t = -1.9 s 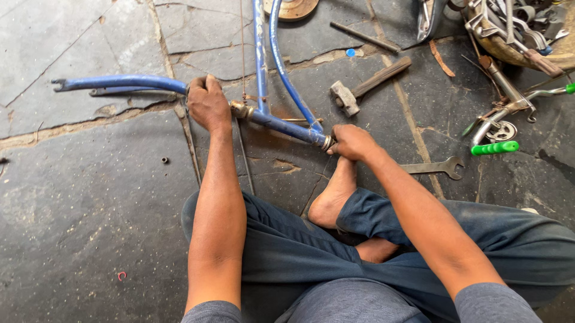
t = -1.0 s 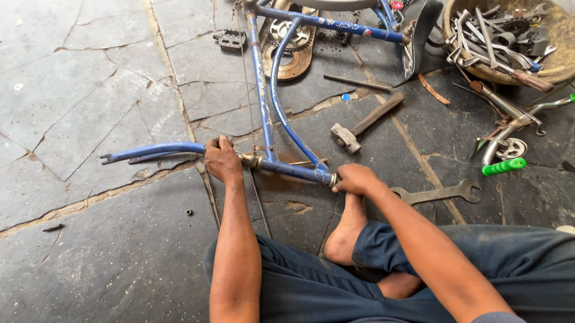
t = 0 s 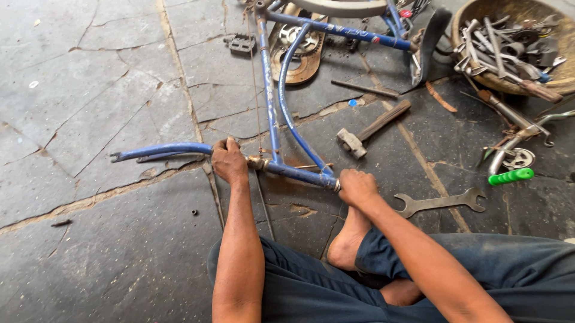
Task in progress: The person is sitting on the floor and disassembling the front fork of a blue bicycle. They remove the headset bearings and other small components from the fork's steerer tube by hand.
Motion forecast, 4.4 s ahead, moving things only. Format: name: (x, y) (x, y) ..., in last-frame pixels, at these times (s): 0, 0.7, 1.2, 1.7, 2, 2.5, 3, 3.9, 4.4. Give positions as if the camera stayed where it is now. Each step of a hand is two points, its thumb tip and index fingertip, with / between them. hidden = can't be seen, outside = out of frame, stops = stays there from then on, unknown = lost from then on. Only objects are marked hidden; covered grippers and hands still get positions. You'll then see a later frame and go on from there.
right hand: (346, 187)/(347, 180) (343, 194)/(346, 187) (344, 192)/(346, 184) (339, 197)/(345, 187) (338, 198)/(344, 185) (342, 191)/(348, 184) (343, 201)/(348, 193) stops

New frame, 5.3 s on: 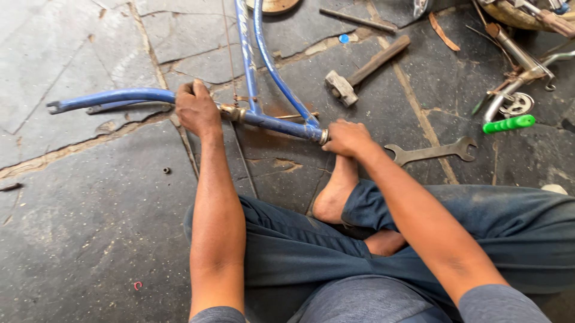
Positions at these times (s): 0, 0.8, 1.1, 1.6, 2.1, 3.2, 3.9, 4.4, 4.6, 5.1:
thin metal headset ring: hidden hidden hidden hidden (328, 138) (320, 156) stops
right hand: (327, 147)/(335, 134) (328, 146)/(337, 133) (329, 147)/(339, 132) (336, 144)/(340, 132) (330, 151)/(339, 135) (324, 149)/(330, 128) (324, 147)/(328, 128) (319, 147)/(327, 133) (319, 149)/(330, 130) (322, 138)/(325, 123)

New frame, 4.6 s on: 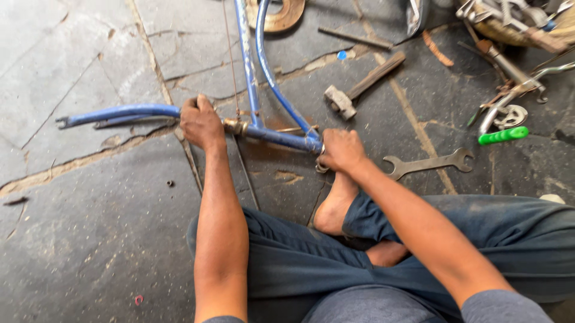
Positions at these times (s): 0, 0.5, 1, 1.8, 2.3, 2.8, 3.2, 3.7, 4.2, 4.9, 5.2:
metal headset locknut: (324, 149) (325, 146) (323, 142) (322, 144) (323, 142) (323, 145) (301, 154) stops

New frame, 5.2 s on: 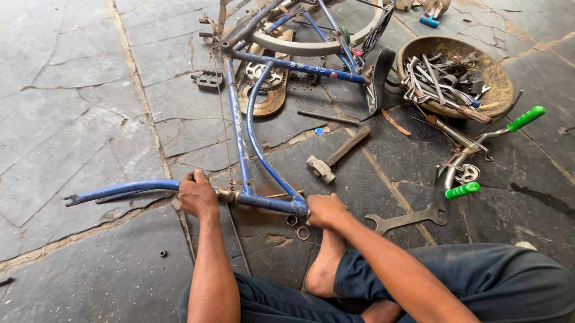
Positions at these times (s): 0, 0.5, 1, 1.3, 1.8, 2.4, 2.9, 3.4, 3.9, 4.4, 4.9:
blue bicycle front fork: (157, 185) (159, 185) (160, 184) (160, 184) (170, 199) stops
left hand: (197, 172)/(201, 177) (198, 172)/(201, 176) (199, 170)/(201, 175) (199, 171)/(200, 176) (310, 218)/(316, 197) (308, 222)/(303, 213) (309, 218)/(306, 210) (308, 217)/(306, 209) (310, 225)/(313, 211) stops
right hand: (309, 222)/(314, 207) (308, 223)/(312, 212) (308, 221)/(310, 209) (312, 215)/(314, 204) (348, 243)/(354, 230) (351, 279)/(356, 269) (351, 279)/(356, 270) (352, 278)/(353, 270) (352, 284)/(355, 270) stops

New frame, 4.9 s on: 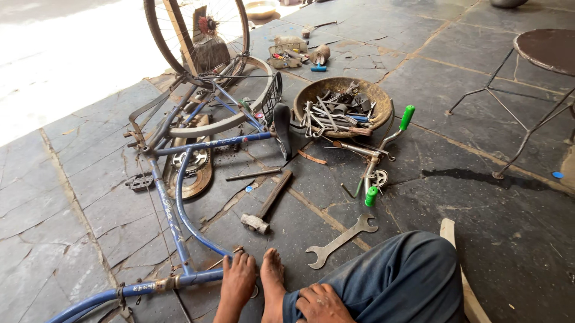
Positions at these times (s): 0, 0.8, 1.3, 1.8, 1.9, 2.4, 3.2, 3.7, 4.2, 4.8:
right hand: (296, 319)/(299, 302) (299, 320)/(303, 303) outside/(297, 309) outside/(295, 307) outside/(295, 308) outside/(294, 309) outside/(295, 300) stops

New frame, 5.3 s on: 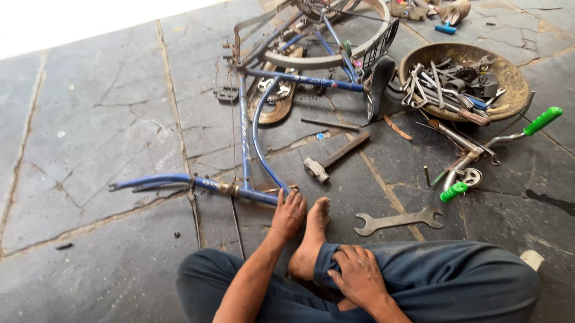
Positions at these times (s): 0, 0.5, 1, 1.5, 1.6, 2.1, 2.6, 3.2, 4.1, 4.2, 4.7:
blue bicycle front fork: (176, 178) (164, 154) (165, 180) (160, 180) (160, 180) (176, 189) (175, 196) (173, 197) (189, 195) (189, 194) (185, 192)
blue bicycle frame: (255, 132) (254, 125) (255, 157) (249, 156) (245, 156) (238, 169) (241, 169) (239, 168) (248, 168) (249, 166) (248, 163)
silver threaded headset bearing cup: hidden (295, 186) (291, 206) (292, 202) (286, 201) (260, 207) (268, 209) (260, 212) (278, 209) (282, 210) (284, 209)
left hand: (302, 209)/(303, 197) (206, 156)/(207, 154) (236, 186)/(249, 185) (234, 180)/(247, 182) (224, 179)/(240, 180) (215, 176)/(230, 179) (219, 177)/(234, 182) (222, 178)/(233, 183) (222, 183)/(233, 180) (211, 187)/(218, 183) (202, 187)/(215, 185)
right hand: (330, 274)/(333, 254) (329, 253)/(334, 237) (300, 211)/(295, 192) (296, 200)/(297, 190) (292, 193)/(292, 191) (264, 209)/(264, 208) (269, 216)/(275, 201) (261, 206)/(264, 211) (277, 215)/(286, 217) (280, 216)/(290, 218) (283, 216)/(290, 218)

